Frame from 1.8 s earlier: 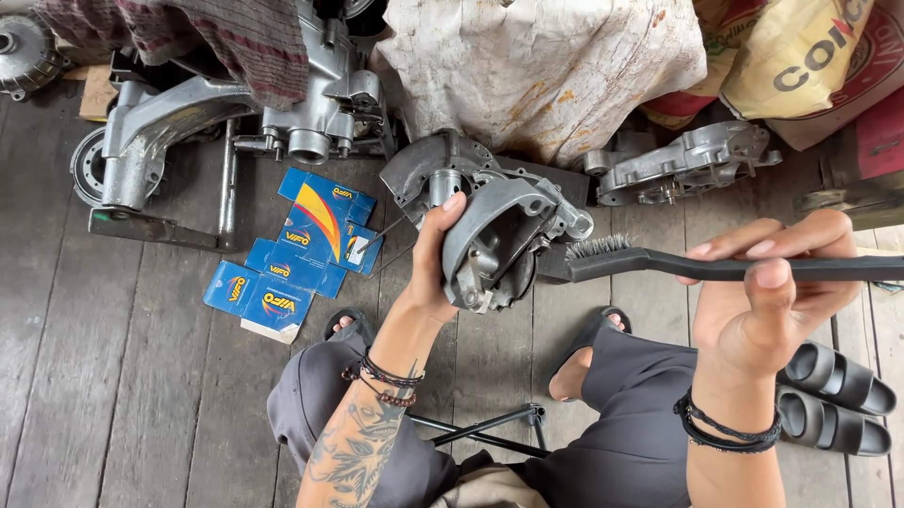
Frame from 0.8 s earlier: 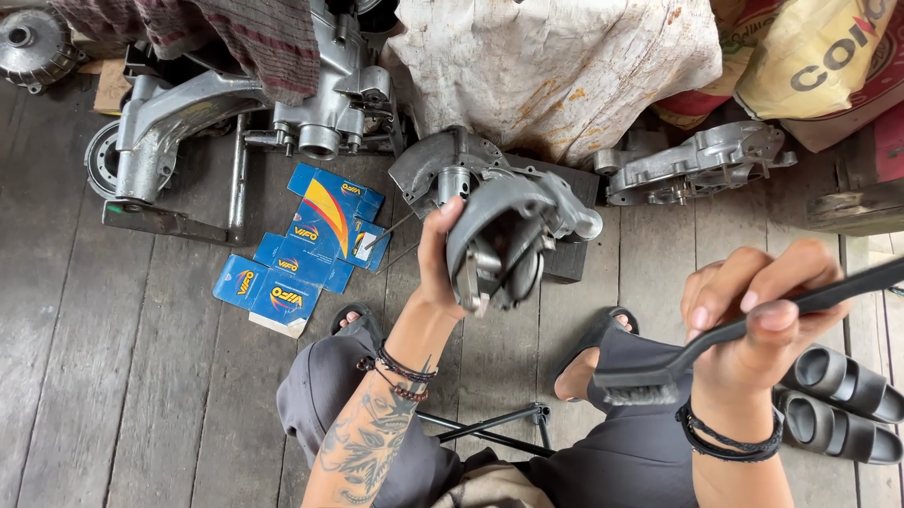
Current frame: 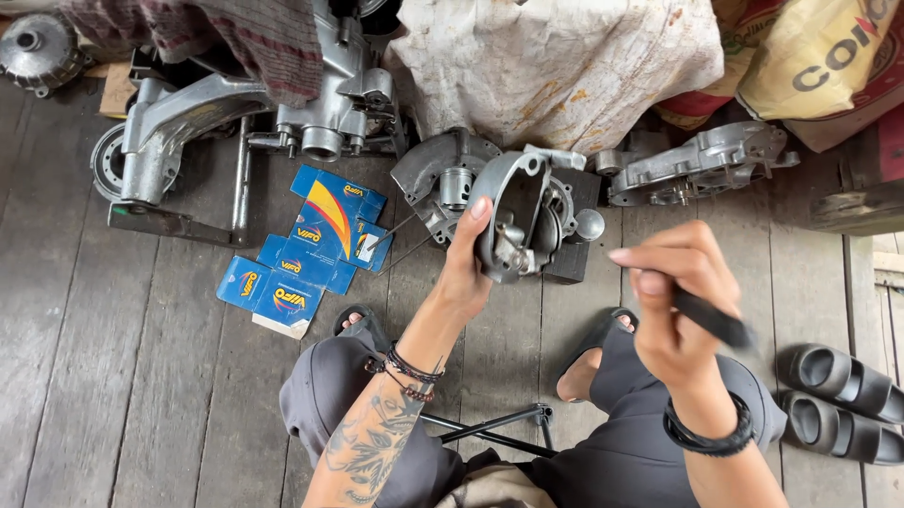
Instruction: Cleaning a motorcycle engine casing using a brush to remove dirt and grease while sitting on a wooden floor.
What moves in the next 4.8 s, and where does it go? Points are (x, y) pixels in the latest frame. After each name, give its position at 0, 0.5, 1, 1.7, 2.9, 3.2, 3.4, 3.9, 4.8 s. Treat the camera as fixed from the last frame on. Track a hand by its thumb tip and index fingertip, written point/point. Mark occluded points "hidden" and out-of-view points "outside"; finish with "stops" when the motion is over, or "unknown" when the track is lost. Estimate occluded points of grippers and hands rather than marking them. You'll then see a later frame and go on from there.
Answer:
small curved metal engine housing: (520, 214) (545, 253) (557, 273) (524, 240) (514, 214) (512, 211) (536, 217) (518, 220) (490, 218)
black-handled wire brush: (695, 308) (634, 239) (625, 238) (764, 230) (542, 309) (549, 287) (553, 282) (536, 288) (531, 281)
left hand: (482, 205)/(519, 188) (511, 242)/(537, 226) (533, 240)/(558, 266) (493, 197)/(544, 203) (482, 180)/(518, 175) (472, 177)/(502, 169) (515, 183)/(542, 201) (490, 188)/(506, 184) (470, 164)/(489, 173)
right hand: (640, 262)/(622, 260) (542, 282)/(589, 202) (567, 259)/(580, 220) (795, 196)/(701, 183) (541, 323)/(541, 270) (561, 311)/(546, 270) (558, 301)/(543, 259) (557, 316)/(534, 291) (542, 289)/(520, 276)

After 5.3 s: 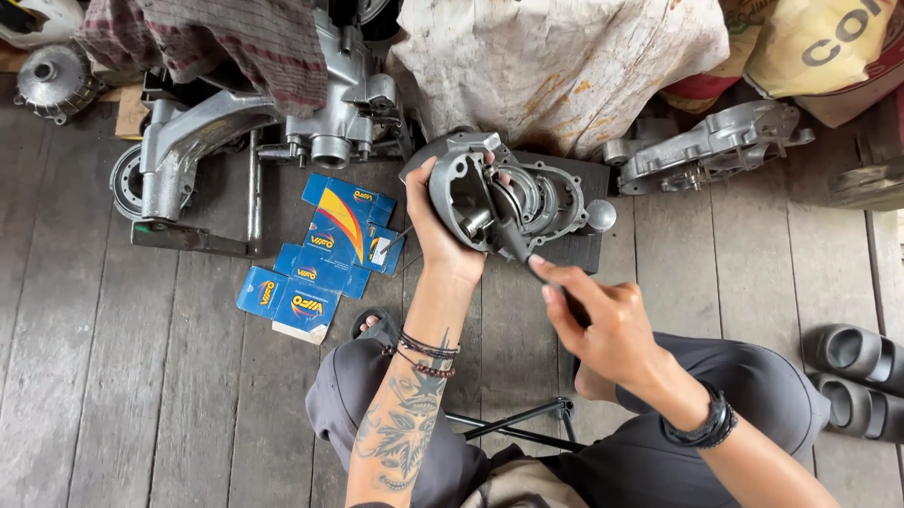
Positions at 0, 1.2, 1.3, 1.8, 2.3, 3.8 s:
small curved metal engine housing: (470, 193) (508, 218) (510, 217) (514, 226) (510, 225) (512, 207)
black-handled wire brush: (540, 271) (608, 218) (613, 217) (622, 232) (618, 246) (576, 246)
left hand: (429, 156)/(472, 153) (481, 168)/(513, 173) (488, 169)/(507, 172) (502, 170)/(514, 180) (499, 174)/(512, 184) (491, 194)/(497, 198)
right hand: (555, 285)/(532, 275) (598, 223)/(593, 209) (599, 219)/(594, 211) (555, 275)/(588, 240) (538, 288)/(575, 255) (557, 234)/(569, 244)

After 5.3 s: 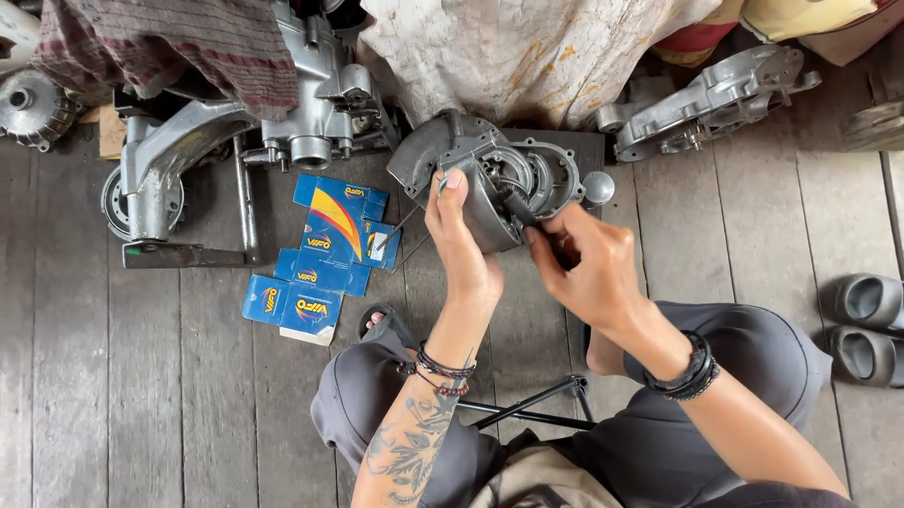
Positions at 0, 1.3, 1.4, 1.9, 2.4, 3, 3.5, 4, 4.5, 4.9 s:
small curved metal engine housing: (483, 198) (474, 195) (473, 194) (486, 205) (498, 201) (505, 200) (510, 225) (521, 237) stops
black-handled wire brush: (545, 234) (539, 229) (539, 229) (545, 230) (553, 224) (573, 202) (656, 172) (662, 179) (647, 193) (659, 175)
left hand: (451, 181)/(468, 201) (449, 168)/(456, 199) (444, 163)/(455, 197) (470, 163)/(466, 167) (486, 164)/(485, 196) (478, 160)/(484, 173) (487, 165)/(516, 175) (511, 185)/(507, 199) (510, 183)/(503, 196) (521, 188)/(520, 199)
right hand: (537, 225)/(548, 236) (525, 225)/(540, 230) (524, 225)/(535, 233) (529, 221)/(540, 230) (535, 211)/(543, 228) (556, 192)/(560, 196) (630, 162)/(630, 166) (581, 198)/(614, 180) (556, 228)/(589, 190) (588, 196)/(613, 172)

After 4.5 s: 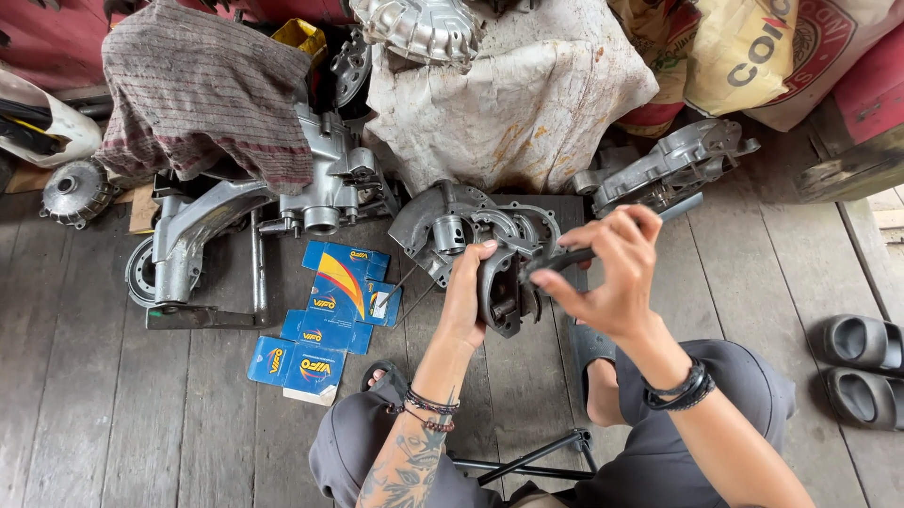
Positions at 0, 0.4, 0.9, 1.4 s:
small curved metal engine housing: (506, 286) (510, 290) (522, 295) (525, 299)
black-handled wire brush: (605, 244) (611, 229) (632, 237) (630, 249)
left hand: (496, 239)/(491, 251) (504, 243)/(506, 252) (510, 264)/(539, 267) (502, 269)/(535, 274)
right hand: (532, 275)/(559, 242) (554, 247)/(576, 227) (604, 237)/(611, 254) (593, 253)/(589, 255)

